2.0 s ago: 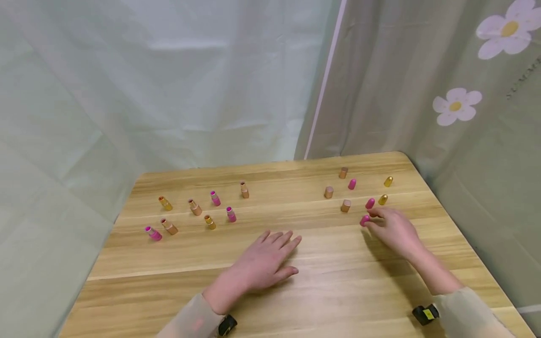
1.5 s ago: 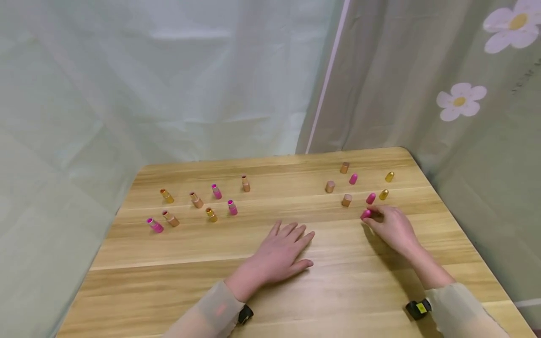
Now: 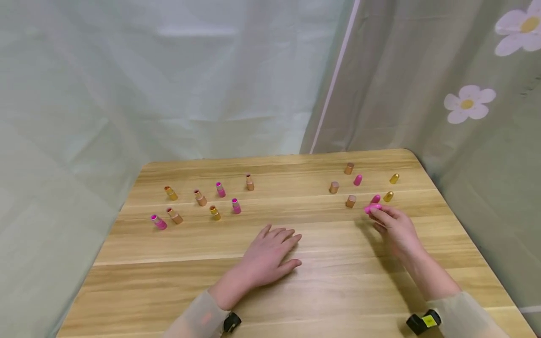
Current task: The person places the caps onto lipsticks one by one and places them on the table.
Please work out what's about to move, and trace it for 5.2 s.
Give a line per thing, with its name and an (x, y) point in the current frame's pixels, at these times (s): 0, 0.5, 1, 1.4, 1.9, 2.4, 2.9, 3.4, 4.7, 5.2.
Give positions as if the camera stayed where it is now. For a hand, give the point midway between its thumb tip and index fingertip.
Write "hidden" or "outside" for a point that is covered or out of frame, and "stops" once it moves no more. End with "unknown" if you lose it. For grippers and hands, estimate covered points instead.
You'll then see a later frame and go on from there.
pink lipstick cap: (372, 207) (368, 209) (365, 210) (364, 211) (361, 213) (361, 214) (359, 214) (357, 215) (335, 205) (321, 205)
pink lipstick tube: (236, 206) (236, 206) (236, 206) (237, 205) (238, 204) (249, 206) (270, 235) (270, 237) (279, 220) (284, 215)
left hand: (292, 249) (258, 240) (222, 202) (227, 206) (226, 208) (237, 212) (259, 238) (262, 244) (270, 227) (275, 221)
right hand: (362, 208) (358, 208) (355, 211) (354, 212) (352, 214) (352, 214) (349, 214) (347, 214) (325, 205) (310, 206)

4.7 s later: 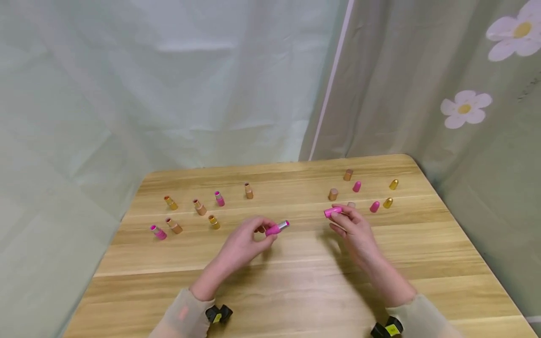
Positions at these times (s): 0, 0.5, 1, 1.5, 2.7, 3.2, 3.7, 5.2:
pink lipstick cap: (333, 212) (319, 213) (301, 220) (297, 220) (297, 214) (294, 211) (293, 212) (302, 184)
pink lipstick tube: (276, 228) (282, 223) (282, 223) (281, 224) (282, 217) (285, 219) (293, 219) (301, 193)
left hand: (267, 235) (272, 229) (275, 228) (273, 228) (275, 221) (279, 223) (285, 219) (284, 187)
right hand: (323, 212) (308, 213) (293, 219) (288, 221) (286, 214) (283, 211) (313, 194) (371, 190)

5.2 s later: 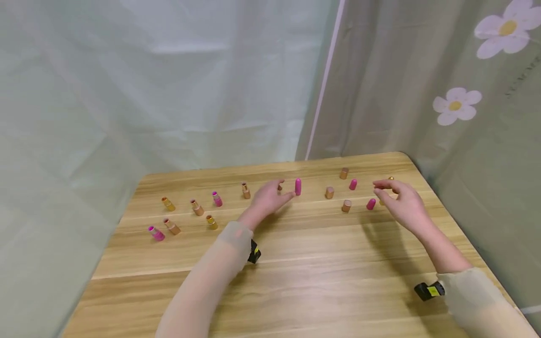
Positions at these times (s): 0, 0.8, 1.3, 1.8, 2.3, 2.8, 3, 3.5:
gold lipstick cap: (383, 199) (383, 199) (383, 199) (383, 199) (383, 199) (386, 192) (384, 188) (354, 190)
left hand: (280, 187) (290, 221) (298, 254) (296, 259) (296, 260) (289, 255) (281, 247) (239, 223)
right hand: (366, 187) (386, 187) (381, 195) (376, 198) (376, 198) (380, 192) (378, 187) (345, 191)

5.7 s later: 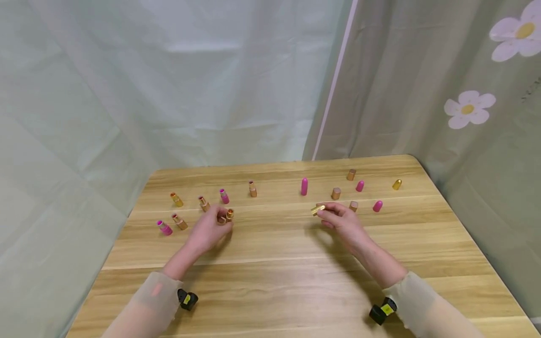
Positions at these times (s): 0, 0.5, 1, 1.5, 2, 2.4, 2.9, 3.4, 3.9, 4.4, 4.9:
gold lipstick cap: (318, 209) (316, 210) (309, 209) (297, 211) (294, 213) (294, 214) (295, 217) (292, 218) (287, 212) (284, 201) (290, 194)
gold lipstick tube: (227, 216) (254, 217) (270, 215) (277, 214) (279, 215) (280, 215) (281, 218) (281, 222) (281, 218) (283, 207) (290, 201)
left hand: (220, 220) (243, 220) (257, 218) (265, 217) (270, 219) (272, 218) (274, 221) (273, 226) (274, 221) (275, 209) (280, 202)
right hand: (308, 210) (307, 210) (300, 210) (289, 212) (285, 214) (285, 214) (286, 217) (281, 219) (291, 212) (335, 202) (359, 212)

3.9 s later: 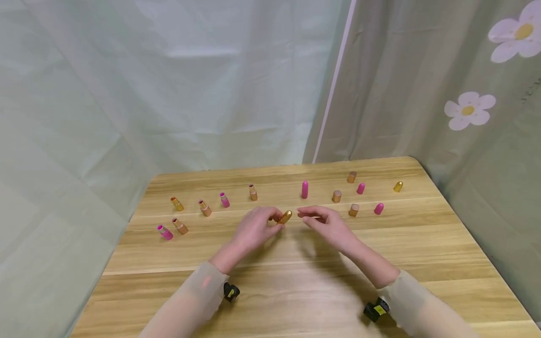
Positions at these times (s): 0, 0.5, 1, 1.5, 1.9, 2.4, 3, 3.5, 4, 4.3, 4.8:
gold lipstick cap: (287, 215) (285, 204) (290, 197) (292, 188) stops
gold lipstick tube: (281, 221) (283, 210) (290, 204) (292, 196) stops
pink lipstick cap: (379, 208) (379, 208) (379, 208) (379, 208) (379, 208) (379, 208) (379, 208) (378, 207) (379, 204) (382, 198) (365, 205)
left hand: (274, 224) (275, 212) (280, 205) (283, 197) (279, 197) (278, 210) (294, 247) (300, 253) unknown
right hand: (292, 215) (336, 204) (360, 214) (357, 223) (361, 221) (384, 203) (375, 206) (370, 207) (372, 204) (376, 198) (357, 204)

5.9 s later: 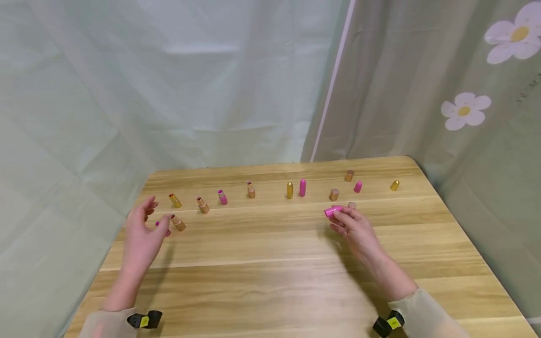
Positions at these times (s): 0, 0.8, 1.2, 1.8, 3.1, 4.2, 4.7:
pink lipstick cap: (333, 211) (329, 214) (329, 215) (328, 216) (325, 214) (311, 212) (300, 214)
pink lipstick tube: (164, 229) (162, 229) (162, 228) (162, 229) (211, 219) (265, 216) (279, 217)
left hand: (152, 207) (152, 231) (154, 233) (154, 236) (200, 224) (253, 220) (267, 221)
right hand: (325, 211) (321, 215) (320, 216) (319, 217) (317, 214) (303, 212) (292, 213)

